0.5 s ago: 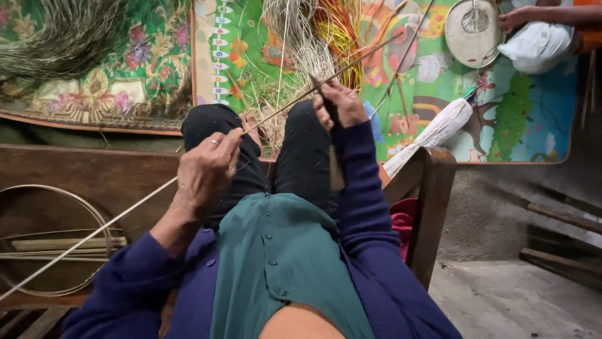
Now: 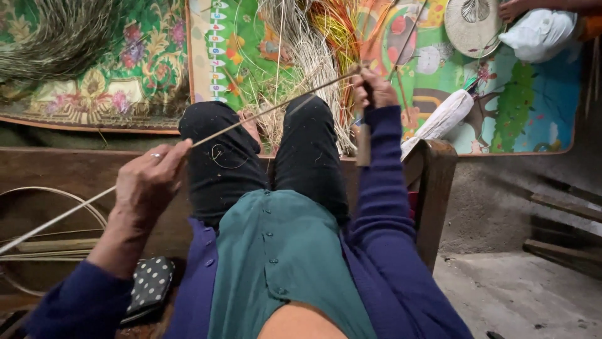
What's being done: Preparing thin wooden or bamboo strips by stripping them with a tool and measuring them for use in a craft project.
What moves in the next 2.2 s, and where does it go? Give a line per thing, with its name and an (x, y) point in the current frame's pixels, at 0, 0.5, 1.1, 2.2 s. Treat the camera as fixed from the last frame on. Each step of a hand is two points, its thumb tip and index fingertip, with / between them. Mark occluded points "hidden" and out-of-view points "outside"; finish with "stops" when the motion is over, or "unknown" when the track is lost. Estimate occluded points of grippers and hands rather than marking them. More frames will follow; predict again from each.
long thin bamboo strip: (188, 149) (206, 128) (247, 154) (215, 120)
knife with wooden handle: (364, 124) (318, 152) (327, 155) (326, 154)
left hand: (183, 154)/(190, 147) (208, 137)/(220, 110) (237, 161)/(249, 144) (201, 140)/(211, 115)
right hand: (359, 67)/(358, 76) (300, 110)/(292, 95) (310, 116)/(299, 106) (311, 108)/(303, 95)

